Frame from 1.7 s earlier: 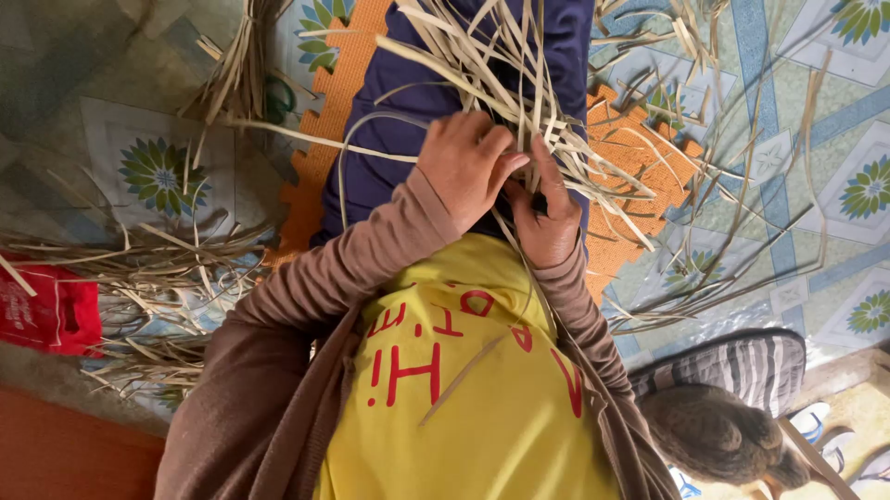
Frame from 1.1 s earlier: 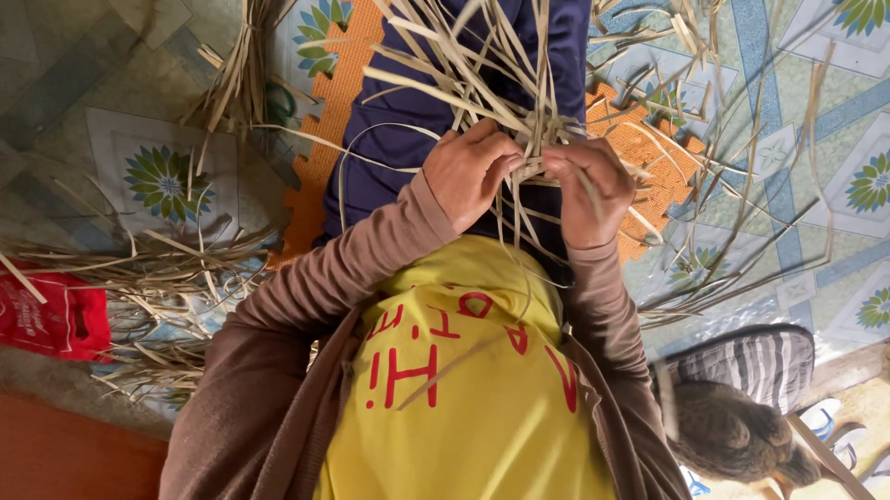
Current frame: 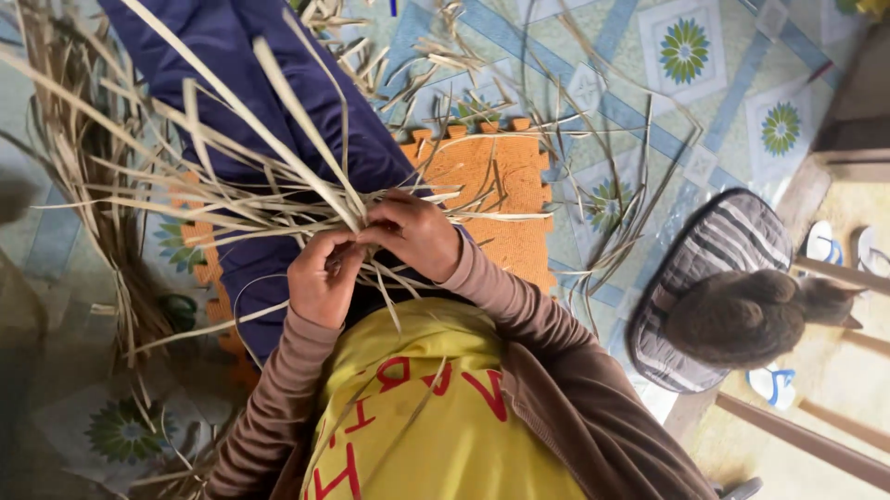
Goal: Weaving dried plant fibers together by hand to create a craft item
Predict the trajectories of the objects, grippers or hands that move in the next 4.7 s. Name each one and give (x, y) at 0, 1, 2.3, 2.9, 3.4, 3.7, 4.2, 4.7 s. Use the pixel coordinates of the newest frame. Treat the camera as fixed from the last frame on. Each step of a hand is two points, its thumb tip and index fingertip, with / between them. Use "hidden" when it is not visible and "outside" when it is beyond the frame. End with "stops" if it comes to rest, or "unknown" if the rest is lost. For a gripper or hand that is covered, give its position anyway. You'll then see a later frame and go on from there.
left hand: (361, 245)/(355, 238) (360, 234)/(352, 228) (358, 216)/(358, 229) (376, 227)/(378, 239) (345, 270)/(339, 254) (344, 235)/(321, 238) (360, 235)/(357, 232) (351, 242)/(349, 242)
right hand: (355, 235)/(374, 226) (357, 224)/(363, 213) (457, 218)/(436, 223) (368, 263)/(366, 215) (372, 242)/(349, 223) (369, 245)/(343, 225) (388, 217)/(376, 202) (360, 230)/(352, 227)

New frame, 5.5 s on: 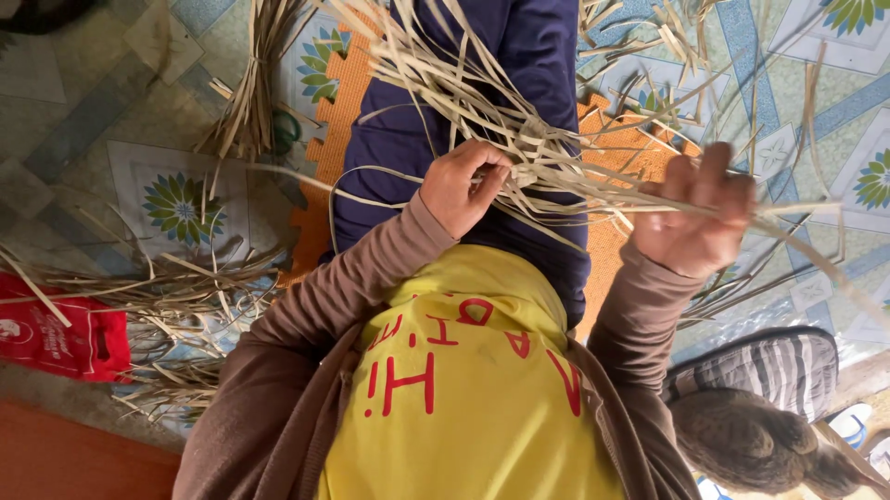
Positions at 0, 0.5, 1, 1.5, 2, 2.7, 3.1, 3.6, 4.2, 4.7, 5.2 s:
partly woven piece of dried leaf strips: (530, 150) (527, 144) (532, 144) (534, 145) (525, 144) (529, 145) (530, 150) (525, 154) (511, 153) (524, 145) (526, 143)
left hand: (501, 173)/(504, 171) (514, 172)/(514, 174) (517, 169)/(522, 164) (514, 167)/(519, 159) (525, 176)/(521, 175) (521, 167)/(516, 175) (516, 159)/(515, 182) (485, 208)/(509, 168) (367, 176)/(348, 118) (521, 160)/(503, 165) (517, 163)/(516, 169)
right hand: (724, 216)/(731, 219) (517, 167)/(528, 160) (539, 160)/(530, 157) (538, 180)/(537, 178) (539, 140)/(533, 144) (538, 179)/(549, 179) (494, 191)/(534, 152) (508, 193)/(513, 153) (504, 203)/(533, 147) (539, 184)/(545, 160) (515, 154)/(528, 152)

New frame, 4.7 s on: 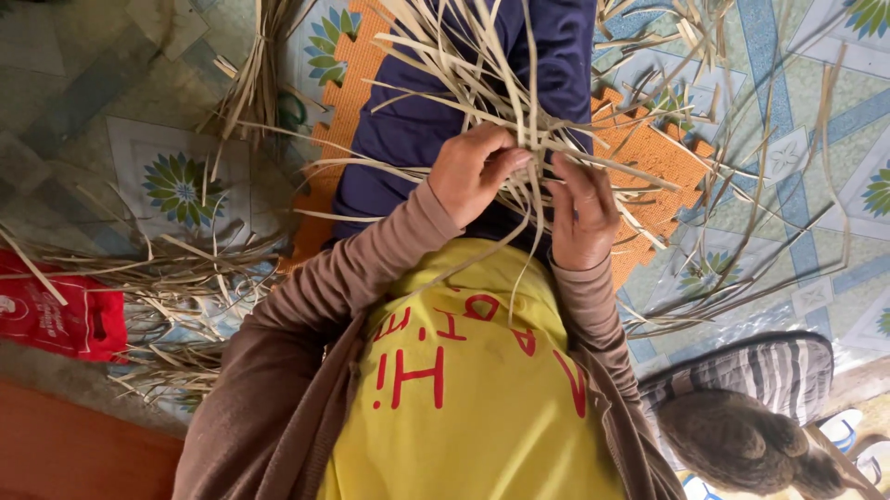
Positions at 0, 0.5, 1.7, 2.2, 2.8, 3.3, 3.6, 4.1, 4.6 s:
left hand: (531, 155)/(512, 159) (528, 158)/(527, 164) (535, 172)/(532, 163) (530, 161)/(529, 156) (520, 207)/(478, 215) (529, 163)/(514, 152) (524, 150)/(520, 154) (524, 163)/(528, 167) (527, 163)/(529, 161)
right hand: (548, 180)/(556, 157) (527, 149)/(541, 147) (551, 178)/(547, 174) (559, 223)/(578, 215) (529, 169)/(539, 147) (551, 163)/(535, 141) (534, 179)/(527, 169) (535, 171)/(536, 169) (557, 177)/(543, 182)

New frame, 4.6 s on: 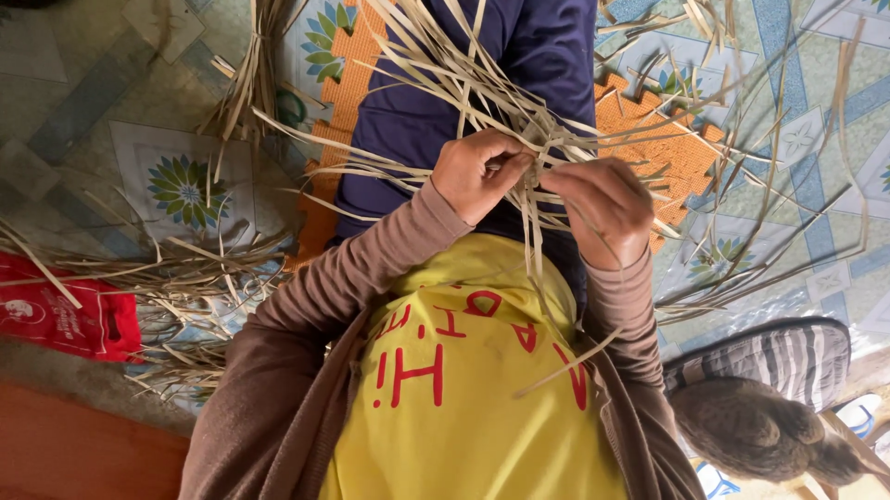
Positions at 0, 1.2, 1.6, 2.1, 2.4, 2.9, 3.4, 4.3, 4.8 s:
partly woven piece of dried leaf strips: (537, 142) (541, 132) (528, 127) (536, 139) (534, 135) (523, 132) (527, 132) (528, 135) (530, 123)
left hand: (526, 156)/(528, 155) (527, 162)/(533, 159) (525, 152)/(534, 156) (524, 152)/(524, 156) (522, 130)/(520, 152) (360, 134)/(327, 115) (514, 122)/(497, 129) (525, 122)/(522, 121) (530, 96)/(521, 99)
right hand: (555, 170)/(541, 177) (535, 174)/(531, 156) (527, 134)/(540, 125) (551, 171)/(538, 170) (514, 183)/(533, 182) (522, 174)/(535, 168) (525, 176)/(529, 171) (474, 200)/(557, 39) (521, 147)/(580, 77)

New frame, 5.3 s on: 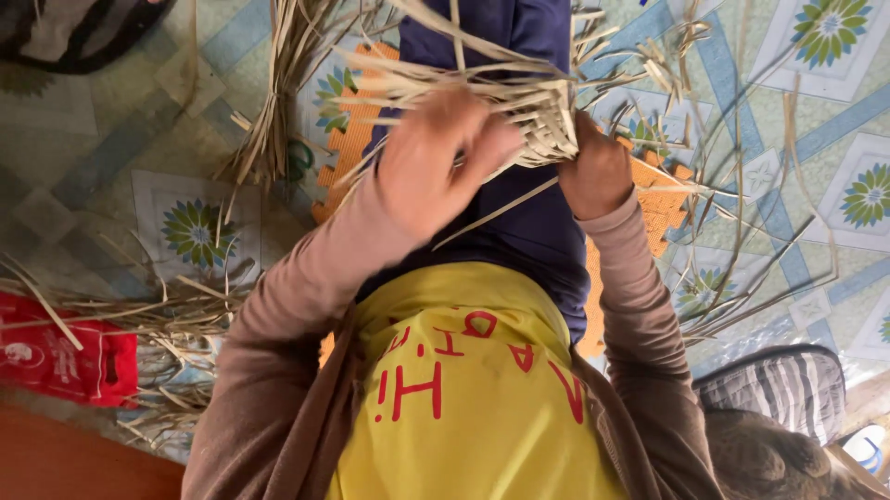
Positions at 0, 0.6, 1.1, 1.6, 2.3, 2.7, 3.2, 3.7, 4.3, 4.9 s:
partly woven piece of dried leaf strips: (537, 122) (489, 127) (498, 127) (513, 142) (513, 142) (503, 131) (510, 144) (514, 155) (510, 154) (506, 154)
left hand: (515, 133)/(482, 150) (432, 9)/outside (430, 108)/(427, 106) (478, 147)/(479, 147) (483, 160)/(485, 162) (485, 165)/(492, 163) (486, 168)/(485, 164) (484, 180)/(484, 177) (487, 182)/(486, 177) (490, 178)/(490, 171)
right hand: (568, 146)/(568, 122) (546, 128)/(531, 96) (551, 134)/(540, 96) (582, 148)/(566, 119) (630, 264)/(664, 184) (505, 172)/(485, 158) (491, 188)/(485, 186) (544, 158)/(546, 154) (536, 151)/(541, 149) (525, 161)/(530, 159)

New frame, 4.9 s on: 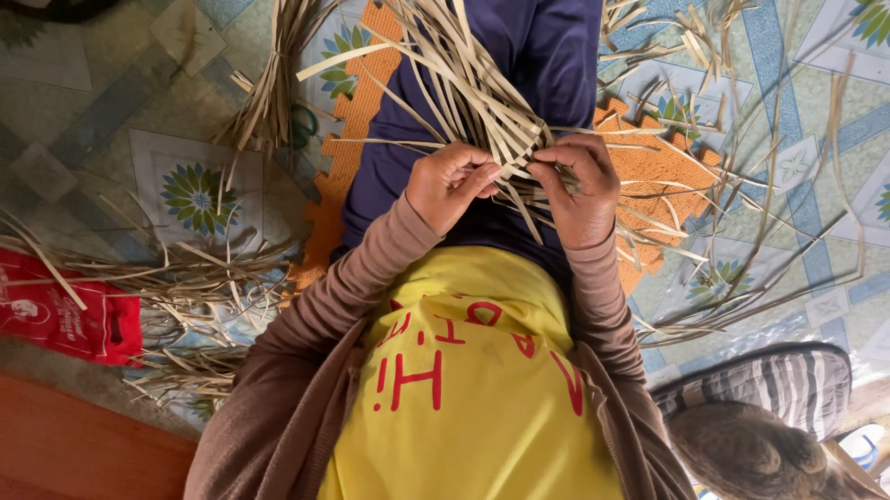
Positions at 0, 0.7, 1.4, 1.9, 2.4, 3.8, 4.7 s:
right hand: (534, 157)/(540, 156) (529, 168)/(543, 154) (552, 146)/(542, 138) (539, 149)/(545, 138) (496, 181)/(523, 165) (546, 153)/(507, 144) (552, 168)/(549, 166)

